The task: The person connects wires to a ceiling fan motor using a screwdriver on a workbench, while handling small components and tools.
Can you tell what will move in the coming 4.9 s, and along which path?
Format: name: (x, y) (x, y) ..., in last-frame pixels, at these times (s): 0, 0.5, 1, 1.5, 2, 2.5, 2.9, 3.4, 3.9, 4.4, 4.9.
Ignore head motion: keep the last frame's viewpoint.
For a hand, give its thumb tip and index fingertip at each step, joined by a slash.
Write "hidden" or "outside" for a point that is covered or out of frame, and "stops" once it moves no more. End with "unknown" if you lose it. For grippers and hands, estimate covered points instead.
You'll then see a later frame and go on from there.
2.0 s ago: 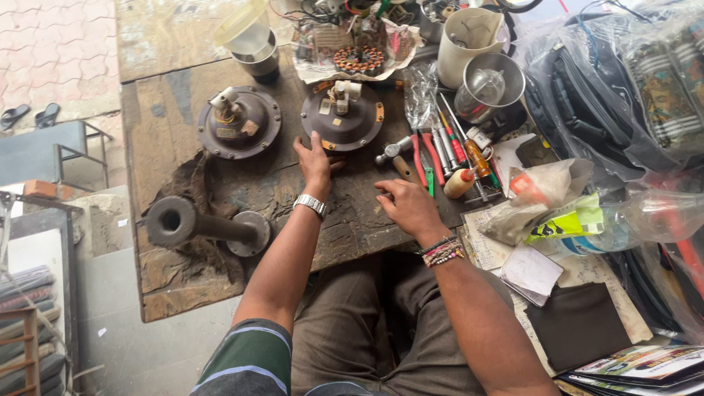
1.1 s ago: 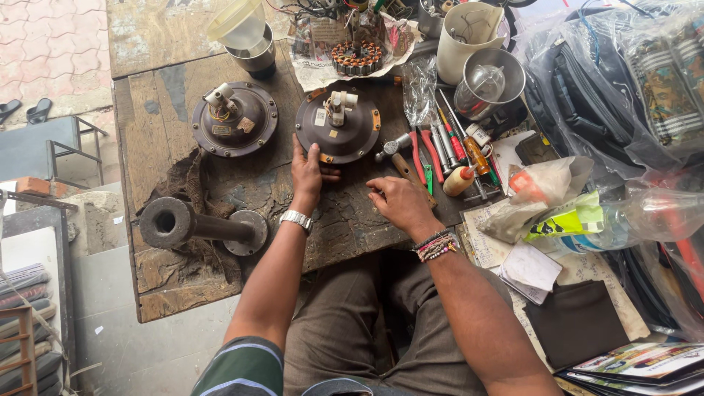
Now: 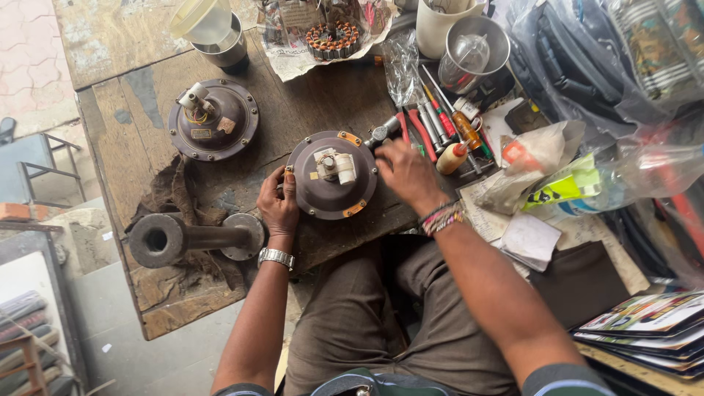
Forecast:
screwdriver with black and amber handle: (376, 61) (370, 74) (363, 87) (401, 146) (396, 149) (397, 150) (381, 152) (379, 151) (371, 119) stops
translucent plastic container with yellowish rim: (202, 18) (202, 18) (202, 18) (202, 18) (202, 18) (202, 18) (202, 18) (202, 18) (256, 6) outside (405, 67)
left hand: (291, 174)/(283, 167) (300, 178)/(288, 170) (301, 173)/(291, 168) (295, 172)/(289, 169) (304, 170)/(296, 168) (305, 171)/(296, 168) (291, 175)/(287, 175) (282, 173)/(283, 174) (233, 16)/outside (323, 2)/outside (391, 92)/(387, 43)
right hand: (378, 163)/(380, 155) (373, 82)/(374, 69) (368, 86)/(365, 78) (409, 177)/(407, 174) (408, 186)/(404, 182) (410, 188)/(404, 181) (394, 190)/(388, 174) (385, 184)/(382, 166) (357, 166)/(354, 150) (354, 168)/(350, 157) (355, 168)/(355, 151)

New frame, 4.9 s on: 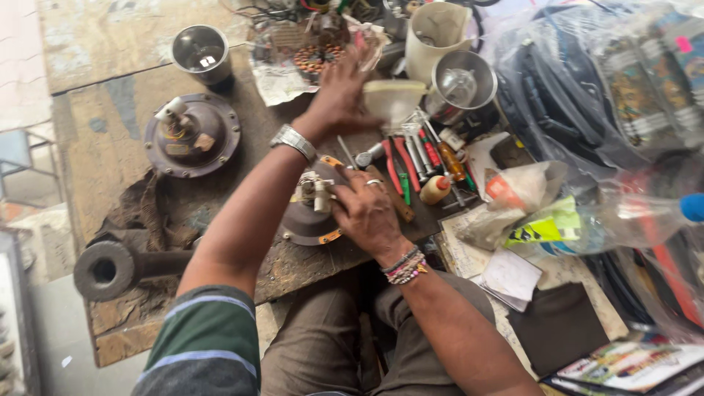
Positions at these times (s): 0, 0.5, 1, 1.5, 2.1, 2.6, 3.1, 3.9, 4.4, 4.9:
screwdriver with black and amber handle: (347, 152) (347, 152) (347, 152) (347, 152) (347, 152) (347, 152) (357, 183) (374, 173) (387, 207) (378, 187)
steel cup with black base: (204, 56) (215, 60) (278, 142) (319, 178) (321, 175) (199, 193) (205, 190) stops
left hand: (376, 123)/(375, 75) (230, 84)/(235, 85) (242, 131)/(260, 125) (278, 151)/(293, 160) (289, 147)/(298, 155) (225, 204)/(221, 197) (276, 215)/(260, 204) (271, 195)/(265, 181) stops
right hand: (330, 202)/(332, 185) (328, 197)/(327, 184) (324, 203)/(355, 151) (316, 224)/(340, 178) (323, 224)/(354, 173) (364, 191)/(378, 166) (364, 211)/(370, 186) (384, 191)/(390, 172) (407, 215)/(406, 187) (386, 178)/(398, 154)

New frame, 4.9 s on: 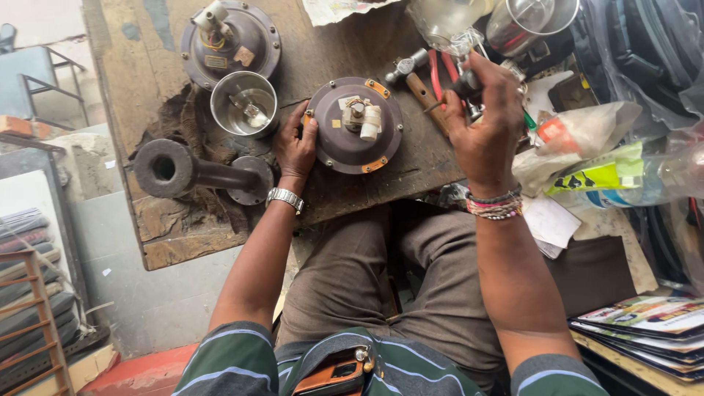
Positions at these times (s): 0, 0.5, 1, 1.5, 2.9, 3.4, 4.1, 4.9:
screwdriver with black and amber handle: (453, 93) (437, 92) (420, 90) (413, 90) (406, 93) (378, 82) (404, 91) (405, 87)
right hand: (449, 95)/(474, 60) (443, 90)/(500, 55) (427, 88)/(472, 51) (422, 89)/(467, 47) (423, 60)/(453, 52) (379, 60)/(403, 53) (424, 54)/(434, 60) (423, 52)/(432, 59)

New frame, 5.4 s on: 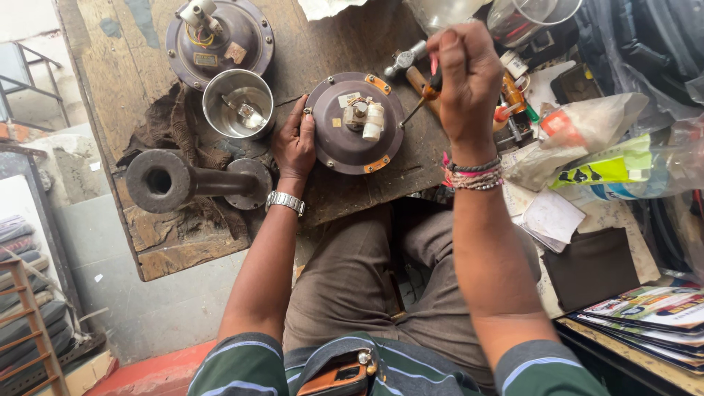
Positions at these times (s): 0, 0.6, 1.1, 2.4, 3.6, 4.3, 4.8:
brown fan motor with orange tabs: (354, 123) (361, 142) (357, 124) (360, 125) (355, 121) stops
screwdriver with black and amber handle: (429, 92) (430, 125) (450, 103) (435, 115) (428, 90) (433, 93) (424, 99)
right hand: (449, 36)/(438, 48) (430, 106)/(426, 110) (499, 50)/(488, 61) (460, 46)/(458, 66) (456, 40)/(450, 44) (457, 43)/(454, 33) (447, 56)/(441, 56)

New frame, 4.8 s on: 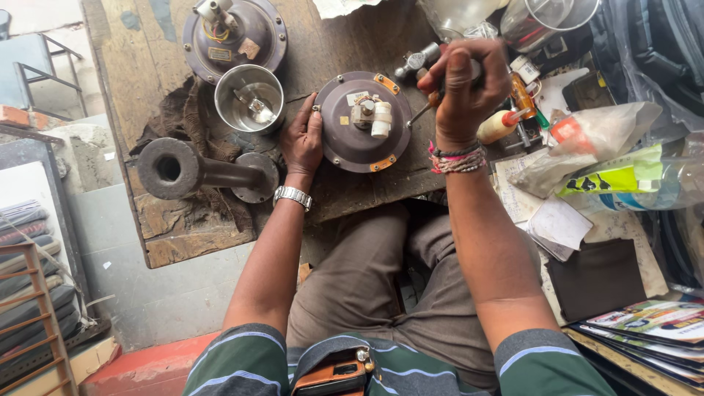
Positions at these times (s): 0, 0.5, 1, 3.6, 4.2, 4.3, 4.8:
screwdriver with black and amber handle: (435, 99) (445, 95) (444, 108) (398, 101) (398, 101) (398, 101) (410, 91)
left hand: (317, 113)/(312, 95) (318, 112)/(313, 93) (316, 111)/(310, 91) (288, 213)/(282, 222) (327, 180)/(323, 174) (332, 132)/(321, 112) (319, 113)/(315, 108)
right hand: (459, 52)/(454, 52) (467, 42)/(469, 48) (453, 103)/(479, 78) unknown

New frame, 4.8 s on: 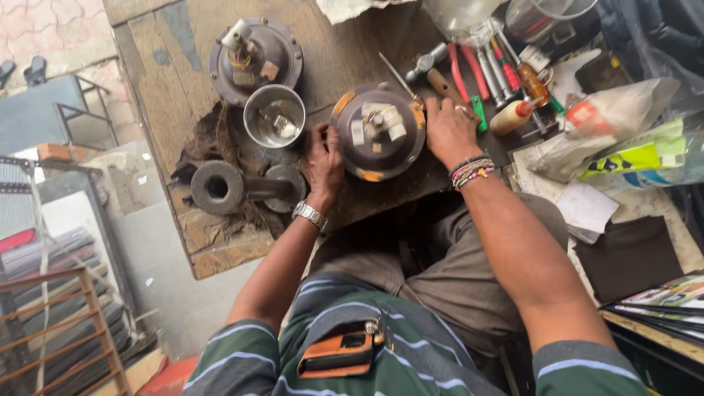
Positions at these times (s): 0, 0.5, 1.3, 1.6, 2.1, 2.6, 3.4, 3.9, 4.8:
brown fan motor with orange tabs: (377, 133) (391, 133) (391, 133) (391, 133) (391, 133) (394, 130) (394, 134) (394, 134) (392, 139)
screwdriver with black and amber handle: (416, 99) (473, 79) (479, 105) (475, 106) (477, 104) (471, 101) (474, 107) (470, 99) (464, 113)
left hand: (331, 129)/(326, 124) (352, 123)/(348, 102) stops
right hand: (432, 130)/(435, 105) (480, 73)/(505, 56) (530, 72)/(527, 56) (522, 72)/(516, 62) (525, 72)/(517, 66) (513, 67)/(499, 84) (532, 61)/(515, 76) (506, 59)/(494, 70) (492, 74)/(476, 86)

